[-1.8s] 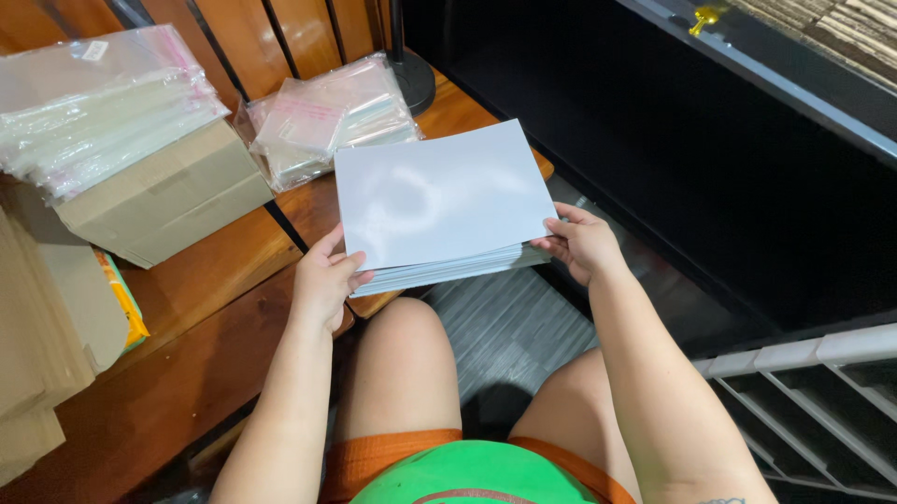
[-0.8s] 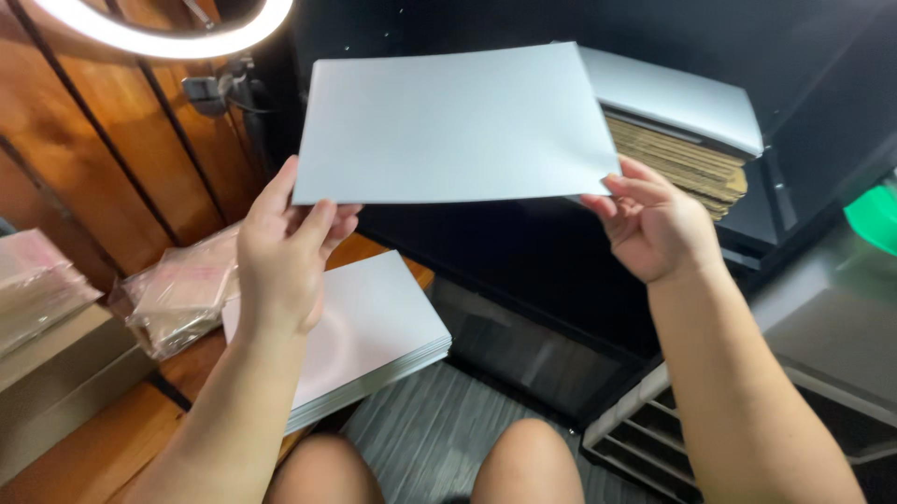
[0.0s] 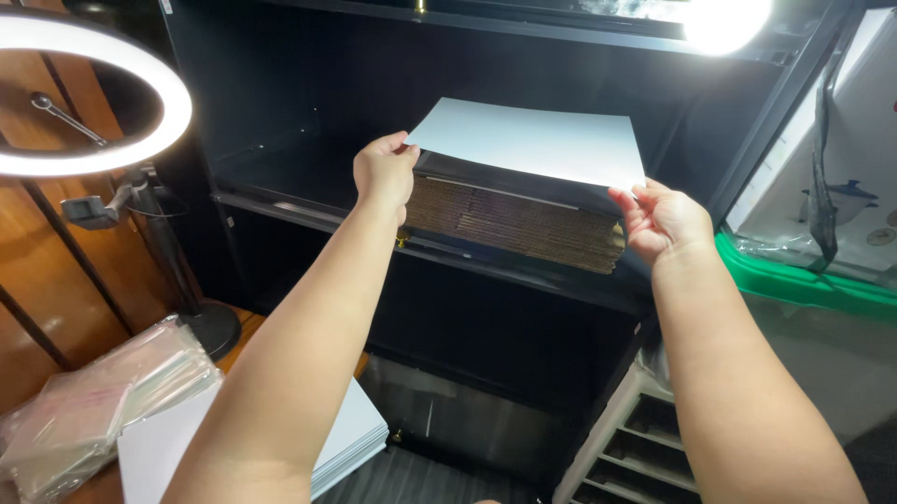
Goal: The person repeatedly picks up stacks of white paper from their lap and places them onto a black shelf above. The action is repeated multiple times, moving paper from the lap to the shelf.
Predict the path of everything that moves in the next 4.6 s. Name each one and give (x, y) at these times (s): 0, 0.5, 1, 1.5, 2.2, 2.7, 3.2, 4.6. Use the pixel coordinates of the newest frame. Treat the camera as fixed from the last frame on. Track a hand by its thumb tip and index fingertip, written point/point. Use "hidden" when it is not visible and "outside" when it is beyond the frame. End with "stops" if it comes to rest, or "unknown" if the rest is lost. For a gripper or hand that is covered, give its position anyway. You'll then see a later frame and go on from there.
glossy white paper sheet: (530, 141) (530, 151) (526, 157) (519, 158) (517, 164) (518, 166) (519, 169) hidden
left hand: (417, 149)/(405, 137) (415, 167)/(409, 159) (415, 168)/(409, 163) (415, 170)/(409, 163) (414, 169)/(408, 163) (416, 170)/(409, 163) (404, 191)/(398, 185) outside
right hand: (641, 188)/(641, 179) (631, 183)/(634, 177) (627, 180)/(627, 175) (626, 177)/(626, 175) (622, 193)/(626, 191) (625, 199)/(628, 196) (634, 207)/(635, 200) (271, 497)/(272, 459)

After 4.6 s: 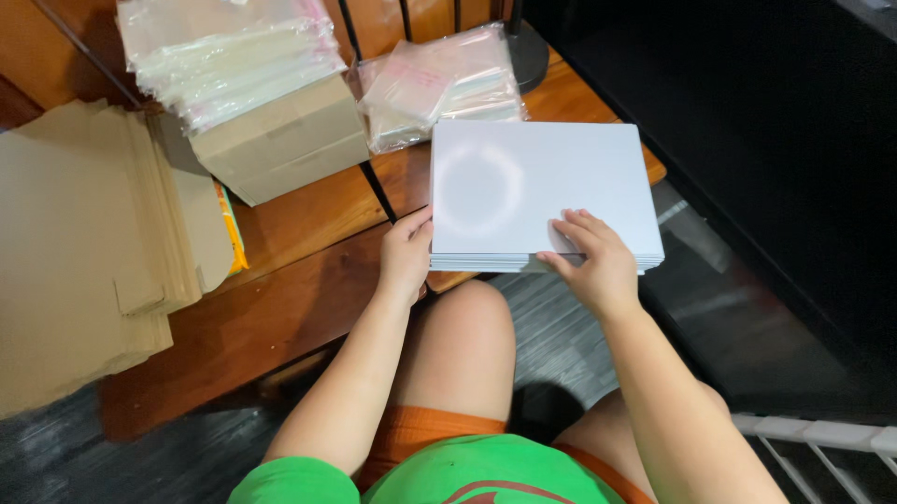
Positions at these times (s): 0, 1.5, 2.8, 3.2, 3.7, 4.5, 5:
glossy white paper sheet: (540, 188) (541, 188) (543, 186) (544, 187) (539, 190) (546, 183) (722, 31)
left hand: (431, 225)/(433, 208) (439, 227)/(433, 216) (458, 215)/(437, 185) (455, 225)/(435, 197) (453, 233)/(432, 204) (448, 221)/(445, 191) (551, 121)/(538, 31)
right hand: (542, 256)/(556, 225) (538, 253)/(558, 226) (516, 250)/(514, 248) (619, 247)/(616, 250) (651, 233)/(656, 231) (664, 237)/(664, 216) outside

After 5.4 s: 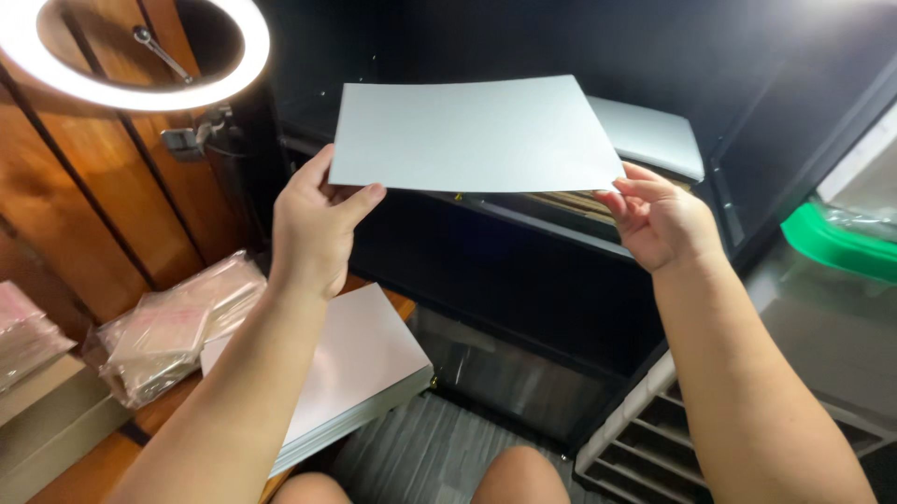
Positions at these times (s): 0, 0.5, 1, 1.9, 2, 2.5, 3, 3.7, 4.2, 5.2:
glossy white paper sheet: (469, 136) (594, 84) (603, 94) (591, 114) (590, 116) (587, 119) (589, 120) (586, 124) (586, 124) hidden
left hand: (389, 184)/(343, 143) (491, 96)/(461, 74) (495, 104)/(477, 91) (484, 116)/(471, 109) (483, 118)/(471, 109) (483, 118)/(471, 113) (486, 118)/(473, 115) (389, 272)/(395, 263) (211, 427)/(211, 413) (206, 452)/(206, 435)
right hand: (615, 181)/(618, 165) (734, 135)/(732, 122) (722, 136)/(724, 127) (706, 138)/(711, 132) (706, 140)/(707, 137) (705, 153)/(705, 150) (700, 159)/(702, 158) (586, 199)/(582, 188) (416, 332)/(411, 323) (333, 423)/(336, 390)

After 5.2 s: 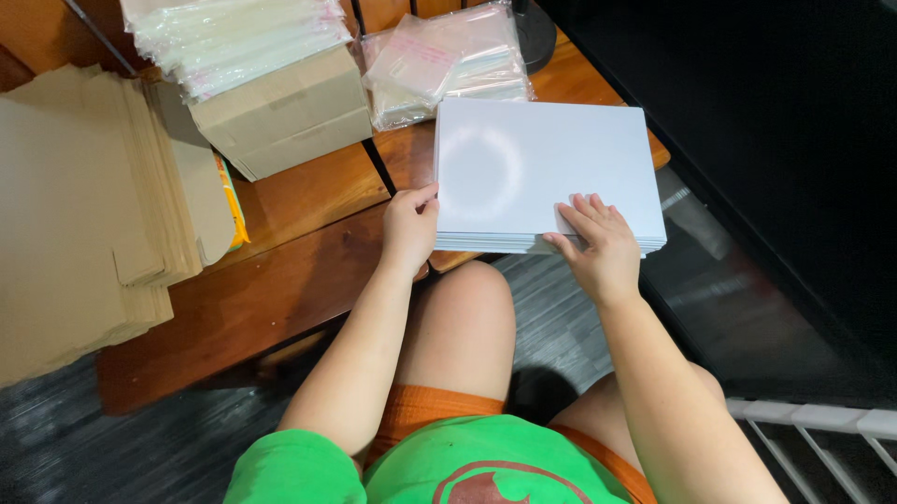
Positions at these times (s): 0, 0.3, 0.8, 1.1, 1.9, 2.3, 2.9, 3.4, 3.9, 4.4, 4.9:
glossy white paper sheet: (547, 168) (547, 168) (547, 167) (548, 167) (551, 167) (550, 168) (547, 170) (545, 170) (549, 169) (587, 119) outside
left hand: (433, 201)/(435, 186) (439, 199)/(439, 186) (439, 185)/(437, 177) (448, 186)/(434, 175) (456, 197)/(436, 171) (456, 200)/(438, 172) (452, 204)/(438, 177) (452, 209)/(436, 184) (456, 204)/(440, 179) (454, 167)/(444, 119) outside
right hand: (544, 237)/(562, 207) (544, 235)/(564, 207) (546, 233)/(566, 206) (546, 234)/(567, 207) (502, 235)/(491, 229) (572, 234)/(561, 232) (675, 219)/(666, 230) (659, 214)/(657, 216) (658, 219)/(660, 201) (745, 195)/(752, 166) outside

